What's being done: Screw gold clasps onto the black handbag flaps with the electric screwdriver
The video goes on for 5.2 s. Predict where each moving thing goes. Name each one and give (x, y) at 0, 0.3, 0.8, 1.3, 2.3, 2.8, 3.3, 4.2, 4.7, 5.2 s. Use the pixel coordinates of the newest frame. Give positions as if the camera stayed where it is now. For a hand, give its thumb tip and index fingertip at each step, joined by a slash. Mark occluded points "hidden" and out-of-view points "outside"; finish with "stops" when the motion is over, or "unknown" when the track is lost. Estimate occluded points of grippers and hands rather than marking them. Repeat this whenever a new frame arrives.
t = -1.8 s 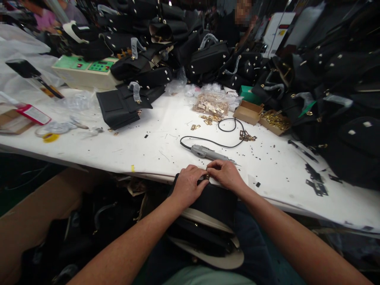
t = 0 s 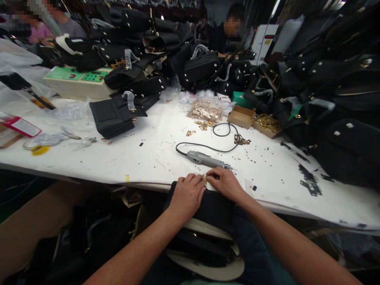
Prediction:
black handbag with beige lining: (203, 231) (204, 232) (203, 231) (204, 230) (206, 202) (208, 201) (208, 200) (208, 210) (204, 232) (204, 229)
gray electric screwdriver: (205, 160) (205, 160) (205, 160) (205, 160) (225, 141) (314, 125) (306, 127) (300, 130) (241, 155) (233, 160)
left hand: (204, 188)/(208, 182) (204, 188)/(208, 181) (205, 187)/(208, 180) (204, 187)/(207, 179) (197, 182)/(205, 177) (194, 183)/(205, 179) (194, 185)/(204, 181) (201, 183)/(207, 178) (212, 192)/(209, 181) (209, 190)/(207, 182)
right hand: (209, 177)/(206, 176) (209, 179)/(205, 177) (208, 183)/(206, 180) (208, 183)/(205, 180) (228, 148)/(226, 145) (301, 121)/(301, 126) (294, 123)/(294, 127) (290, 123)/(288, 128) (236, 148)/(234, 152) (226, 152)/(226, 158)

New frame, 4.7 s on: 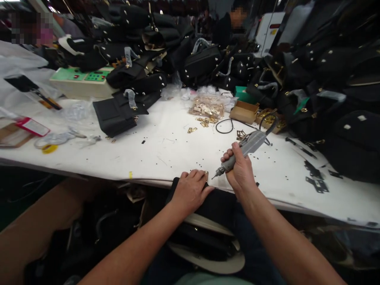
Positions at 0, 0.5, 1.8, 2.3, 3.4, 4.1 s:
gray electric screwdriver: (242, 151) (233, 156) (237, 156) (236, 156) (232, 146) (213, 145)
right hand: (236, 143)/(235, 148) (226, 148)/(227, 154) (227, 149)/(227, 154) (228, 149)/(227, 155) (220, 142)/(220, 145) (199, 150)/(203, 158)

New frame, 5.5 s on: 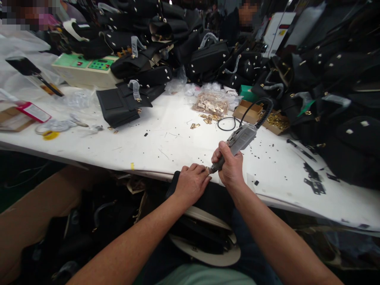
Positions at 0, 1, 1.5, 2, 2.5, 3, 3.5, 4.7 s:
right hand: (221, 142)/(222, 155) (222, 143)/(224, 154) (222, 144)/(223, 154) (221, 146)/(222, 157) (222, 145)/(223, 157) (222, 143)/(223, 155) (214, 146)/(215, 157) (213, 141)/(213, 148)

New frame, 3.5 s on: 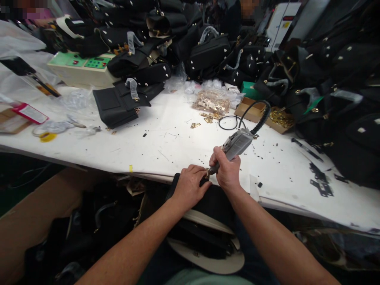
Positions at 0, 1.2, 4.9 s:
gray electric screwdriver: (233, 150) (232, 142) (216, 159)
black handbag with beige lining: (118, 105) (118, 105) (98, 97)
left hand: (209, 183)/(210, 176) (209, 183)/(206, 177) (138, 113)/(137, 98)
right hand: (215, 148)/(216, 160) (214, 143)/(214, 150) unknown

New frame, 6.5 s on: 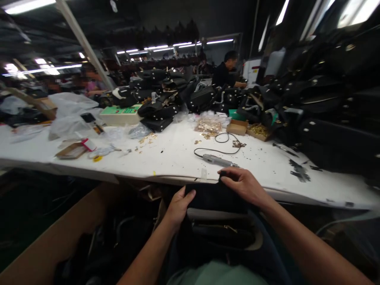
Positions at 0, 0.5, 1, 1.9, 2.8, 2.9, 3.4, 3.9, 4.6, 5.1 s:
black handbag with beige lining: (218, 222) (218, 216) (208, 214) (213, 193) (209, 183) (209, 185) (209, 190) (207, 195) (211, 203) (211, 202)
gold clasp: hidden hidden hidden hidden (195, 139) (196, 139) (198, 138) (204, 144) (209, 161) (208, 165)
left hand: (198, 191)/(199, 185) (193, 196)/(198, 194) (186, 190)/(191, 188) (206, 176)/(207, 176) (204, 175)/(205, 175) (204, 174)/(205, 175) (204, 173)/(205, 174) (204, 173)/(206, 173) (206, 169)/(207, 172) (206, 168)/(207, 171)
right hand: (224, 178)/(220, 175) (222, 177)/(225, 173) (243, 181)/(245, 178) (214, 167)/(214, 170) (195, 140)/(194, 141) (195, 140)/(194, 141) (200, 142)/(199, 143) (203, 146)/(205, 143) (211, 164)/(209, 162) (210, 164)/(207, 163)

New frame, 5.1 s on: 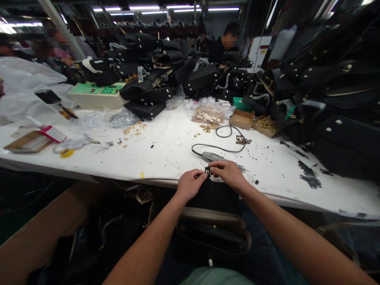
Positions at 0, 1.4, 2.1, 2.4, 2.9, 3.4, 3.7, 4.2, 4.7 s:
left hand: (206, 175)/(207, 176) (206, 172)/(207, 173) (209, 184)/(212, 184) (210, 183)/(213, 183) stops
right hand: (211, 170)/(208, 167) (211, 172)/(207, 171) (216, 175)/(212, 174) (217, 173)/(212, 173) (217, 178)/(212, 173) stops

